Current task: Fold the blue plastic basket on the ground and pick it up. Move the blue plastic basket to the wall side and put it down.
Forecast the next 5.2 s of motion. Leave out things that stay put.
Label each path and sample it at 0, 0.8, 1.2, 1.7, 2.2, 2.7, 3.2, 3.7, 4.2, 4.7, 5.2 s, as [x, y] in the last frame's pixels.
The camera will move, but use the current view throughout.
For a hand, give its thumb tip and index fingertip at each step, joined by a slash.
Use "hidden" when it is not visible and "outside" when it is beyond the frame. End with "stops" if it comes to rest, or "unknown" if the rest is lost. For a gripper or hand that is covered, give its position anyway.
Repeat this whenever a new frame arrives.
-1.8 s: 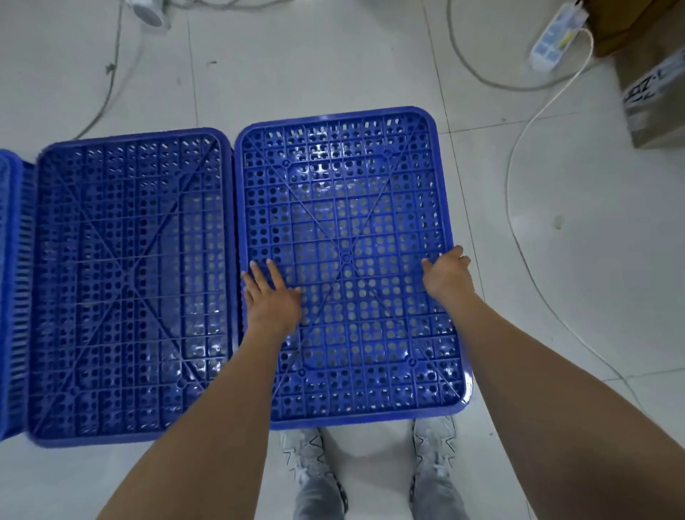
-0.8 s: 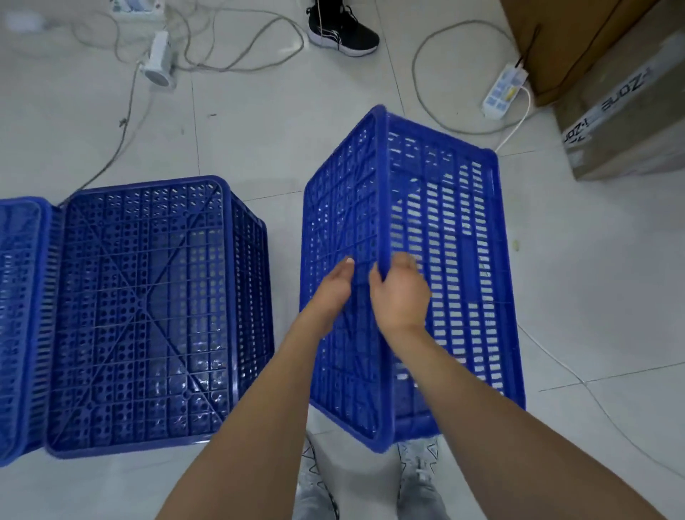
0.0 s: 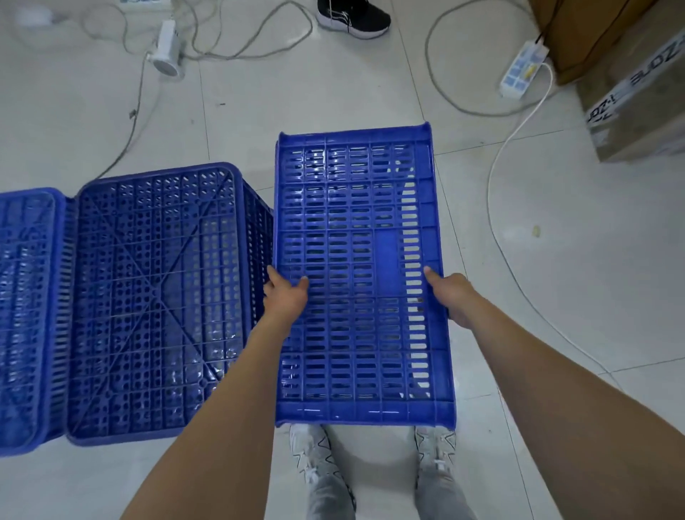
blue plastic basket: [362, 277] [418, 267] [429, 276] [395, 272] [399, 275] [412, 290] outside hidden hidden hidden hidden
left hand: [305, 276]/[267, 267] [346, 281]/[325, 276] [357, 264]/[360, 263] [315, 274]/[304, 269] [315, 268]/[311, 263] [300, 270]/[295, 266] outside unknown
right hand: [423, 264]/[435, 284] [428, 255]/[448, 272] [361, 296]/[365, 301] [424, 268]/[430, 260] [473, 267]/[483, 261] [517, 258]/[518, 256] outside unknown

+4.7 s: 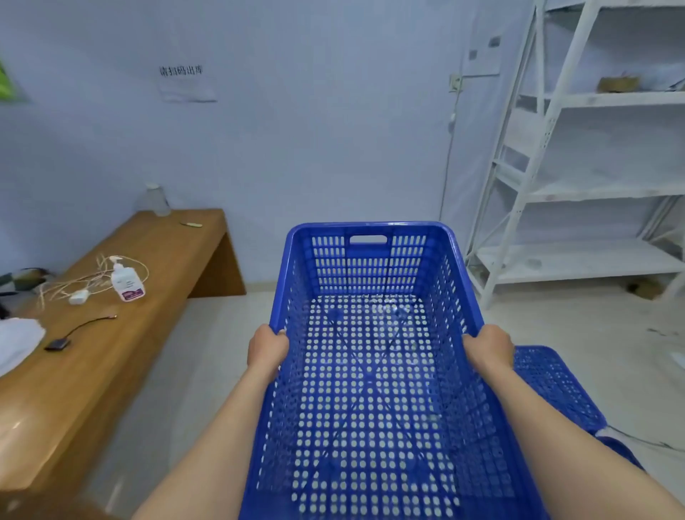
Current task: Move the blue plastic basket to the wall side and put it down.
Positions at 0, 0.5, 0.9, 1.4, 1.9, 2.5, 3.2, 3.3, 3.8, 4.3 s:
blue plastic basket: [380, 370] [380, 275] [367, 235] [362, 217] [350, 212] [334, 225] [343, 254] [342, 258] [344, 273] [342, 283]
left hand: [284, 330]/[280, 332] [306, 252]/[302, 256] [311, 218]/[308, 222] [315, 207]/[313, 212] [312, 218]/[308, 223] [317, 248]/[314, 251] [339, 274]/[338, 279] [341, 278]/[341, 282] [347, 293]/[346, 298] [346, 303]/[344, 308]
right hand: [466, 335]/[472, 346] [438, 241]/[443, 248] [412, 209]/[415, 215] [395, 193]/[399, 195] [370, 183]/[374, 186] [341, 194]/[346, 196] [336, 228]/[337, 227] [337, 233]/[338, 232] [341, 251]/[339, 251] [343, 261]/[340, 260]

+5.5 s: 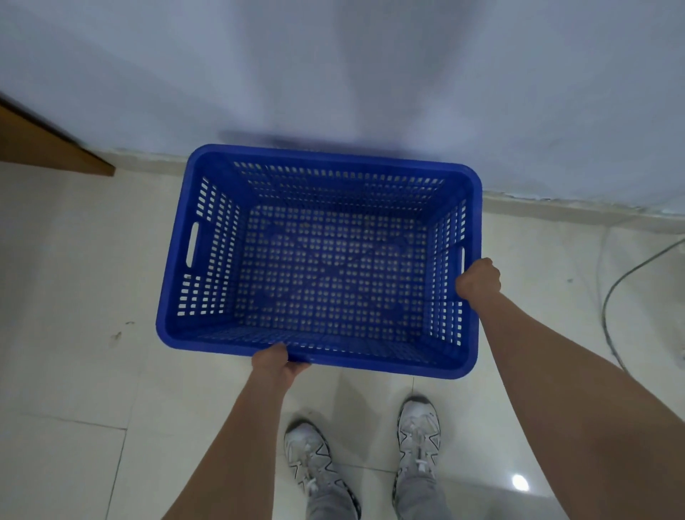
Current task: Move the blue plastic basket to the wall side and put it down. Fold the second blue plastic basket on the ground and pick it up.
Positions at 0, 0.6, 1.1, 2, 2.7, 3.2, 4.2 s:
blue plastic basket: [326, 263] [338, 247] [312, 256] [312, 256] [312, 256] [312, 256] hidden
left hand: [295, 348]/[290, 340] [297, 327]/[295, 323] [325, 246]/[298, 218] unknown
right hand: [467, 286]/[480, 273] [474, 267]/[486, 258] [568, 231]/[590, 199] unknown

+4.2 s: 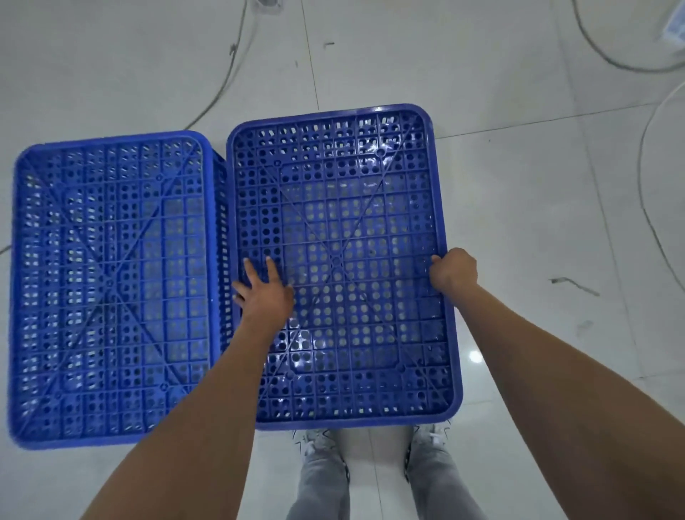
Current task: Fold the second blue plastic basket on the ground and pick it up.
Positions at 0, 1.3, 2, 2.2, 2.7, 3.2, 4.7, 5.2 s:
dark blue plastic basket: [340, 266] [385, 252] [400, 245] [395, 235] [480, 250] [448, 254] [449, 270] outside
left hand: [290, 285]/[267, 257] [331, 209]/[298, 185] [348, 248]/[306, 206] [394, 246]/[369, 210] [394, 224]/[415, 231] [355, 242]/[348, 237] [313, 265]/[301, 243] [103, 351]/[28, 284]
right hand: [435, 260]/[441, 272] [476, 242]/[490, 265] [468, 220]/[483, 253] [466, 200]/[485, 235] [401, 246]/[409, 254] [348, 281]/[346, 277] [574, 245]/[573, 243] outside

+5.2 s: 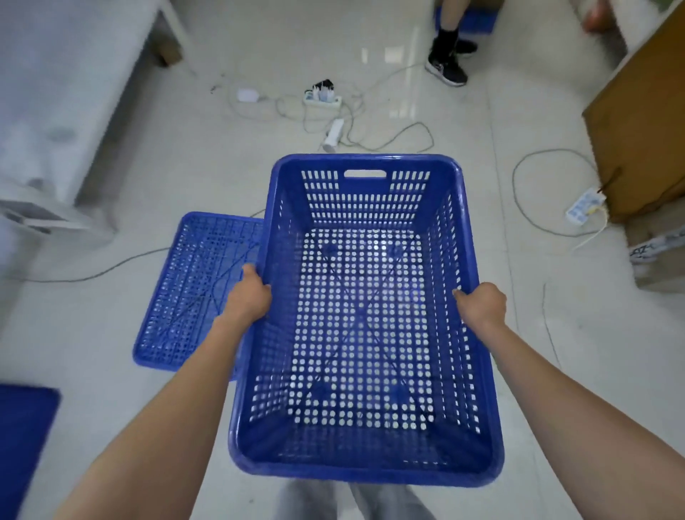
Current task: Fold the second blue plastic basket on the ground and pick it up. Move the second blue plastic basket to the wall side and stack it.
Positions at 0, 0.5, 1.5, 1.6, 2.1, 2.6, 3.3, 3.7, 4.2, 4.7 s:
dark blue plastic basket: [366, 318] [308, 423] outside outside outside outside outside outside outside outside
left hand: [266, 285]/[251, 272] [104, 422]/[87, 416] unknown
right hand: [457, 289]/[466, 304] [432, 309]/[445, 329] outside outside outside outside outside outside outside outside

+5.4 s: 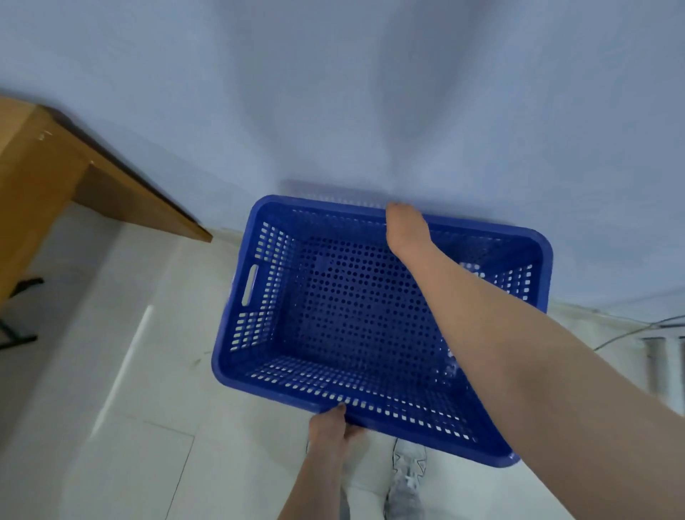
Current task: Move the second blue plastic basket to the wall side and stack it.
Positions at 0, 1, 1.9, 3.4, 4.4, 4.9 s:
dark blue plastic basket: [380, 322] [376, 325] [391, 317] [381, 305] stops
left hand: [351, 410]/[350, 407] [249, 308]/[227, 289] [249, 276]/[239, 279] [252, 261]/[242, 263] [250, 272]/[241, 272] [251, 287]/[238, 276]
right hand: [405, 234]/[391, 223] [515, 336]/[555, 300] [525, 305]/[530, 325] [522, 306]/[529, 315] [522, 327]/[530, 337] [513, 337]/[543, 346]

